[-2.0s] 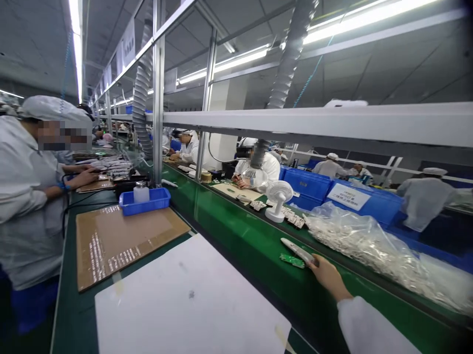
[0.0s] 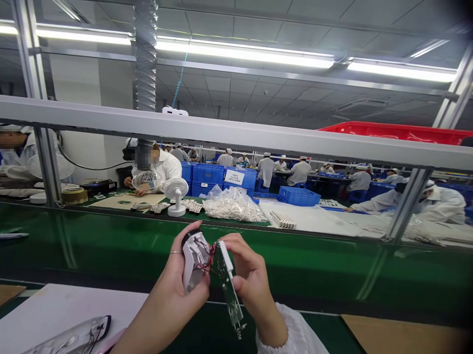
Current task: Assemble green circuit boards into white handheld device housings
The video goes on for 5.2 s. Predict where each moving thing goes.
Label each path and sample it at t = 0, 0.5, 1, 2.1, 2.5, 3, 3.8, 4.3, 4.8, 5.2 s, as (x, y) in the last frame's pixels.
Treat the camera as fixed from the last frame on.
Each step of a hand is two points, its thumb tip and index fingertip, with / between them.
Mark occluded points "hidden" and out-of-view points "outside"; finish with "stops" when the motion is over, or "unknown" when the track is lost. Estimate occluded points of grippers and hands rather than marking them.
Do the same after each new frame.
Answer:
white device housing with wired green circuit board: (207, 270) (196, 268) (198, 266) (192, 271) (193, 274) (197, 275) (195, 280) (196, 281) (197, 285) (199, 288)
left hand: (218, 260)/(197, 223) (205, 238)/(189, 223) (206, 242)/(191, 221) (195, 253)/(192, 220) (202, 246)/(189, 219) (198, 242)/(184, 217) (199, 243)/(190, 220) (199, 239)/(194, 223) (199, 237)/(196, 225) (197, 234)/(196, 224)
right hand: (233, 286)/(217, 248) (212, 293)/(214, 248) (217, 287)/(214, 244) (206, 279)/(207, 247) (204, 273)/(199, 250) (201, 279)/(209, 245) (203, 273)/(208, 243) (202, 266)/(206, 241) stops

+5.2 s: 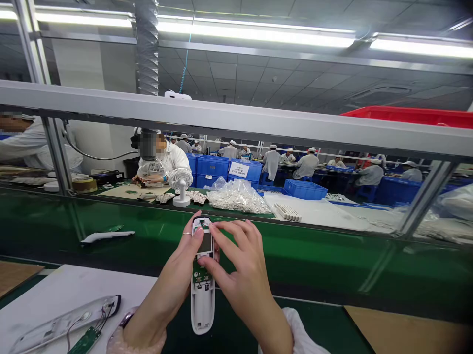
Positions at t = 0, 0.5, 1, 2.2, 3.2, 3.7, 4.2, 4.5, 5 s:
white device housing with wired green circuit board: (202, 274) (193, 266) (189, 265) (209, 258) (318, 267) (362, 295) (434, 342) outside hidden
white device housing with wired green circuit board: (108, 235) (108, 235) (108, 235) (108, 235) (108, 235) (188, 246) (192, 248) (213, 256) (211, 267)
left hand: (201, 222)/(200, 212) (198, 222)/(201, 217) (204, 223)/(191, 208) (198, 221)/(201, 217) (163, 213)/(161, 206) (191, 232)/(188, 235) (196, 234)/(194, 230) (220, 233)/(214, 216) (210, 224)/(211, 219)
right hand: (204, 254)/(207, 230) (196, 270)/(202, 227) (192, 278)/(197, 238) (200, 254)/(198, 260) (311, 269)/(313, 269) unknown

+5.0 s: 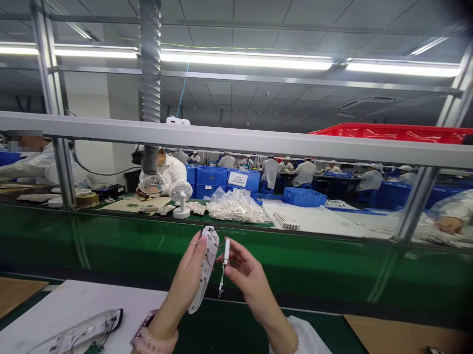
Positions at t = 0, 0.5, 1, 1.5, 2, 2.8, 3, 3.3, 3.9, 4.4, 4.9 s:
white device housing with wired green circuit board: (205, 268) (208, 279) (205, 286) (206, 281) (212, 291) (212, 284) (215, 286) (215, 284) (218, 289) stops
left hand: (206, 233)/(208, 229) (208, 238)/(216, 239) (213, 241)/(204, 225) (210, 244)/(211, 233) (229, 290)/(210, 229) (222, 252)/(213, 230) (224, 252)/(214, 232) stops
right hand: (223, 266)/(225, 238) (216, 283)/(220, 252) (207, 298)/(210, 264) (210, 289)/(211, 258) (222, 279)/(220, 250) (218, 278)/(220, 250) (218, 278)/(217, 253) (221, 278)/(219, 252) (218, 280)/(225, 253) (216, 282)/(223, 255) (219, 278)/(226, 254)

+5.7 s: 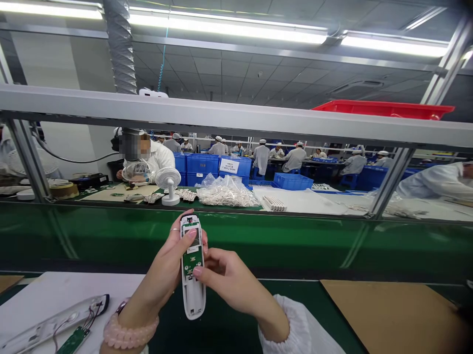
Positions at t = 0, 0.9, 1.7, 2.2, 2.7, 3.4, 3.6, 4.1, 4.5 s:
white device housing with wired green circuit board: (61, 325) (61, 325) (61, 325) (42, 345) (98, 310) (185, 264) (179, 260) (184, 267) (187, 266)
white device housing with wired green circuit board: (193, 266) (197, 262) (198, 264) hidden hidden (394, 319) stops
left hand: (198, 226)/(195, 210) (199, 226)/(195, 213) (210, 233)/(204, 219) (109, 287)/(101, 288) (147, 260)/(142, 272) (193, 215)/(212, 225) (192, 216)/(208, 221) unknown
right hand: (194, 268)/(191, 270) (195, 261)/(191, 265) (198, 248)/(192, 247) unknown

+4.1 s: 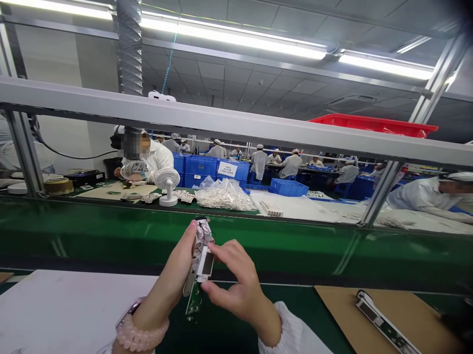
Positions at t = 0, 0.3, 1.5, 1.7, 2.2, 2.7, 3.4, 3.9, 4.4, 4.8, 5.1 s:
white device housing with wired green circuit board: (198, 264) (199, 263) (193, 263) (193, 262) (182, 250) (165, 268) (183, 276) (188, 273) (187, 260) (187, 257) (193, 254)
right hand: (203, 284)/(209, 245) (203, 287)/(202, 253) (222, 257)/(212, 236) (221, 256)/(213, 233) (223, 252)/(211, 236) (213, 261)/(212, 235) (213, 266)/(211, 235) (212, 269)/(210, 236) (211, 273)/(209, 239) (205, 273)/(200, 244) (203, 271)/(205, 241)

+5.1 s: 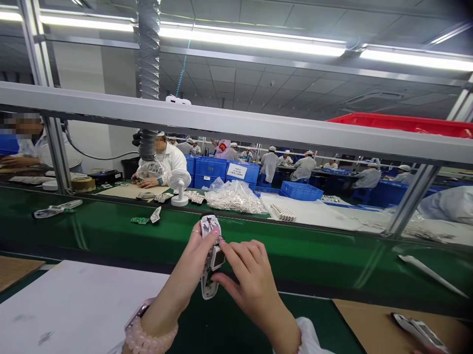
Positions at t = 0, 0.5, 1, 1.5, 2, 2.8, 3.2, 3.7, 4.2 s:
white device housing with wired green circuit board: (211, 257) (214, 260) (215, 258) (211, 257) (212, 260) (211, 259) (213, 263) (212, 263) (215, 266)
left hand: (216, 224)/(216, 220) (215, 225)/(223, 229) (216, 223)/(225, 223) (219, 227)/(216, 214) (218, 226)/(224, 227) (221, 227)/(223, 224) (221, 230)/(223, 227) (219, 233)/(221, 229) (224, 243)/(211, 217)
right hand: (216, 274)/(219, 244) (242, 276)/(235, 239) (239, 269)/(234, 236) (233, 263)/(233, 235) (222, 270)/(222, 244) (220, 274)/(223, 243) (217, 281)/(221, 248) (214, 281)/(215, 252) (236, 280)/(229, 245)

